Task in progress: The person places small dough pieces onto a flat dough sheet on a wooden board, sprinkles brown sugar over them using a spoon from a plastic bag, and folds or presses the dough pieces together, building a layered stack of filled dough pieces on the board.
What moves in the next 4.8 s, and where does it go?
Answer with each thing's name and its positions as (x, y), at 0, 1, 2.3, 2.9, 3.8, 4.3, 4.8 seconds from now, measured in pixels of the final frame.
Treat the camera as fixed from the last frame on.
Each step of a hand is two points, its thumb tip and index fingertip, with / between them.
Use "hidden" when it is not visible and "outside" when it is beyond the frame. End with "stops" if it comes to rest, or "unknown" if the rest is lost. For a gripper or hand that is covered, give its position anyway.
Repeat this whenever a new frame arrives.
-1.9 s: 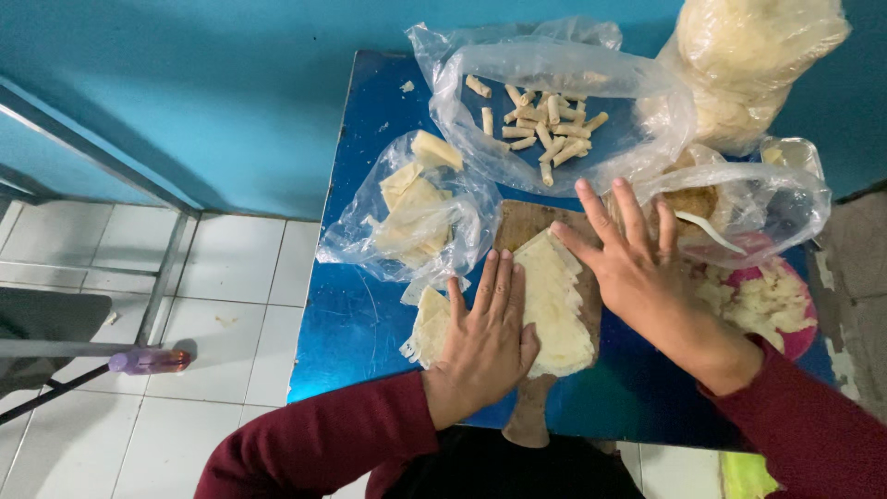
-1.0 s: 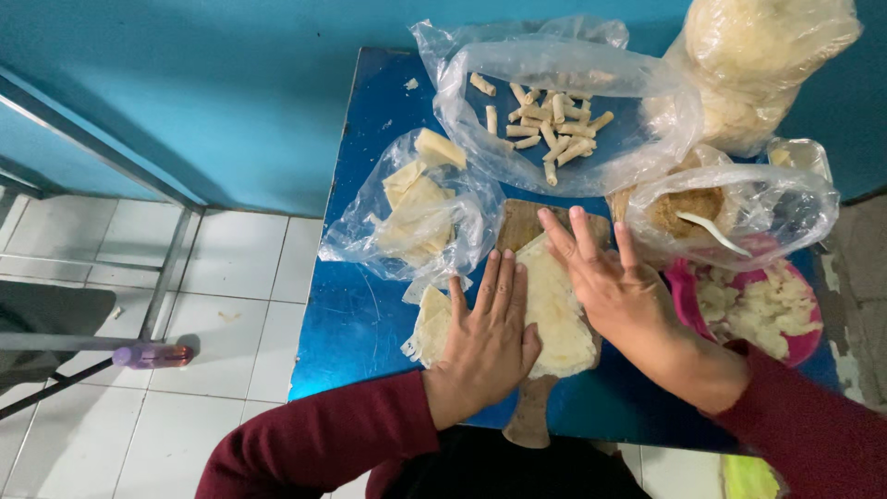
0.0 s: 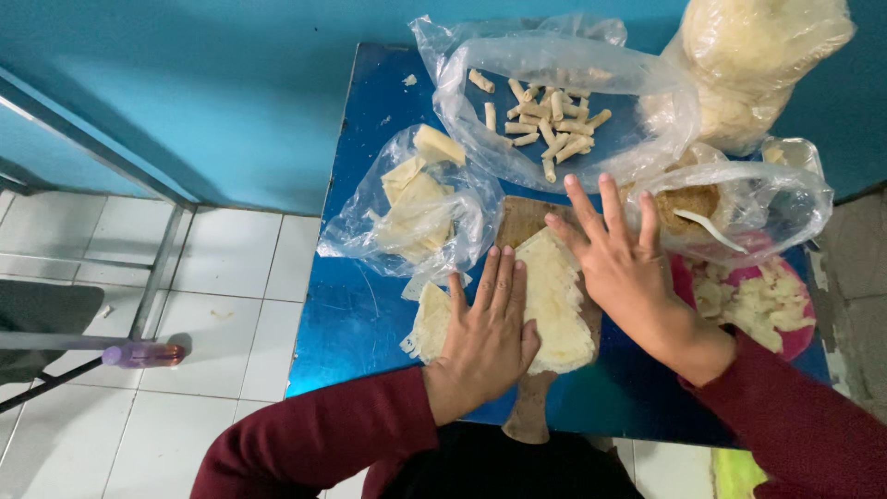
right hand: (593, 246)/(554, 214) (604, 252)/(566, 223) (589, 373)/(561, 334) (617, 378)/(596, 327) (593, 427)/(587, 435) (623, 416)/(611, 427) (776, 318)/(814, 294)

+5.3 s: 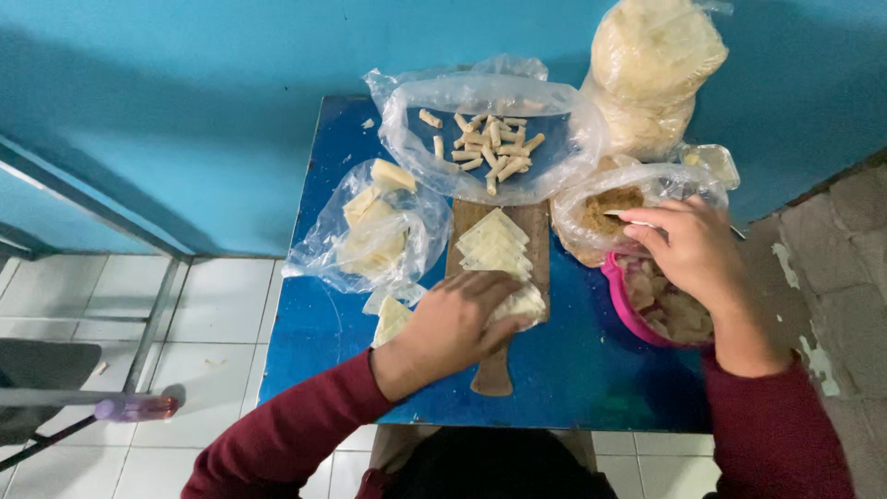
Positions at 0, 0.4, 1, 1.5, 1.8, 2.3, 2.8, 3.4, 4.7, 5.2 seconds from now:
white plastic spoon: (626, 216) (638, 219) (669, 223) (559, 300) (546, 298) (570, 289) (624, 220) stops
left hand: (524, 336)/(522, 295) (496, 314)/(477, 306) (496, 316)/(482, 303) (491, 322)/(474, 311) (492, 331)/(477, 318) (492, 329)/(482, 321) (505, 327)/(498, 318) (520, 332)/(518, 313) (524, 327)/(514, 315) (523, 325)/(518, 310)
right hand: (628, 228)/(626, 213) (660, 209)/(653, 206) (716, 213)/(702, 217) (608, 292)/(591, 291) (583, 314)/(570, 303) (632, 315)/(620, 306) (642, 270)/(670, 222) (551, 338)/(558, 325) (538, 325)/(547, 315) (538, 319)/(538, 311)

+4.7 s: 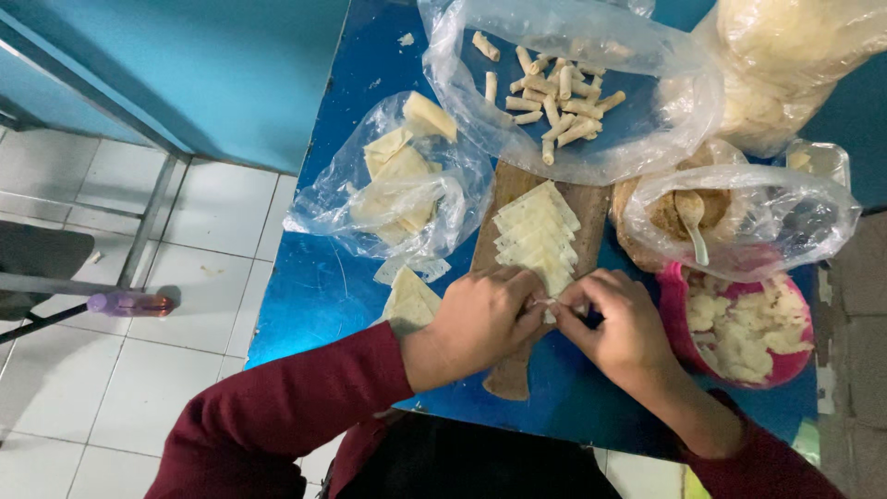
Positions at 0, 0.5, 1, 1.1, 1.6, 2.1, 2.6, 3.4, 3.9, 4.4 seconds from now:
white plastic spoon: (694, 225) (694, 225) (694, 225) (694, 225) (694, 225) (694, 225) (694, 225) (694, 225) (690, 217) (701, 194)
thin dough wrapper: (549, 304) (548, 301) (547, 294) (546, 295) (541, 287) (540, 271) (574, 237) hidden hidden hidden
left hand: (543, 314)/(534, 298) (542, 312)/(540, 294) (537, 303)/(541, 291) (537, 305)/(538, 292) (535, 295)/(528, 284) (533, 303)/(529, 263) (533, 304)/(526, 268) (534, 309)/(529, 278) (525, 309)/(514, 278) (521, 310)/(511, 278)
right hand: (557, 312)/(569, 303) (559, 307)/(562, 299) (565, 302)/(561, 292) (561, 306)/(560, 293) (564, 295)/(557, 278) (564, 296)/(548, 271) (580, 255)/(578, 234) (683, 264)/(690, 224) (685, 243)/(698, 221) (709, 193)/(707, 181)

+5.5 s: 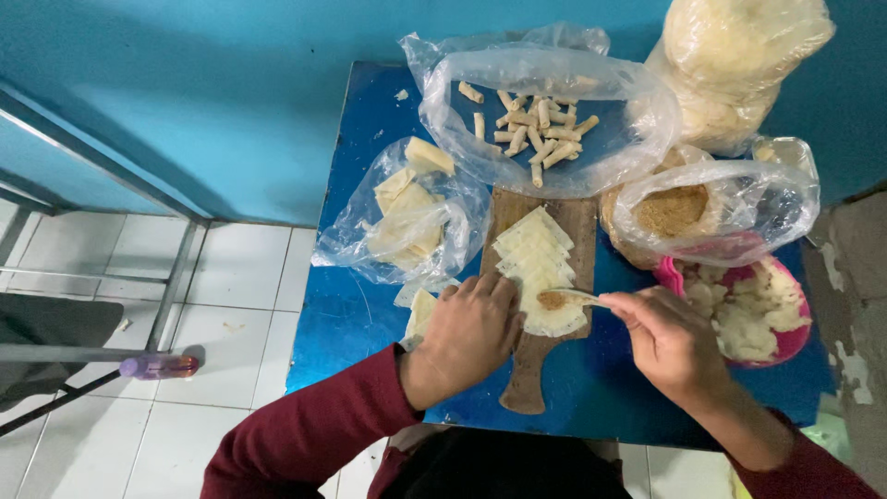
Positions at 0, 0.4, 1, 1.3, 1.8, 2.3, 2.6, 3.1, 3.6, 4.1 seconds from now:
white plastic spoon: (579, 298) (601, 302) (716, 216) stops
left hand: (519, 314)/(506, 297) (520, 316)/(513, 302) (538, 322)/(531, 302) (536, 324)/(537, 306) (536, 340)/(546, 327) (535, 336)/(542, 323) (545, 351)/(542, 323) (536, 338)/(542, 317) (540, 321)/(531, 312) (540, 319)/(539, 312)
right hand: (618, 310)/(605, 294) (640, 328)/(632, 313) (599, 297)/(616, 280) (570, 328)/(585, 322) (569, 331)/(567, 322) (562, 348)/(559, 322) (562, 341)/(567, 329) (561, 334)/(565, 322) (558, 324)/(560, 317) (561, 324)/(558, 312)

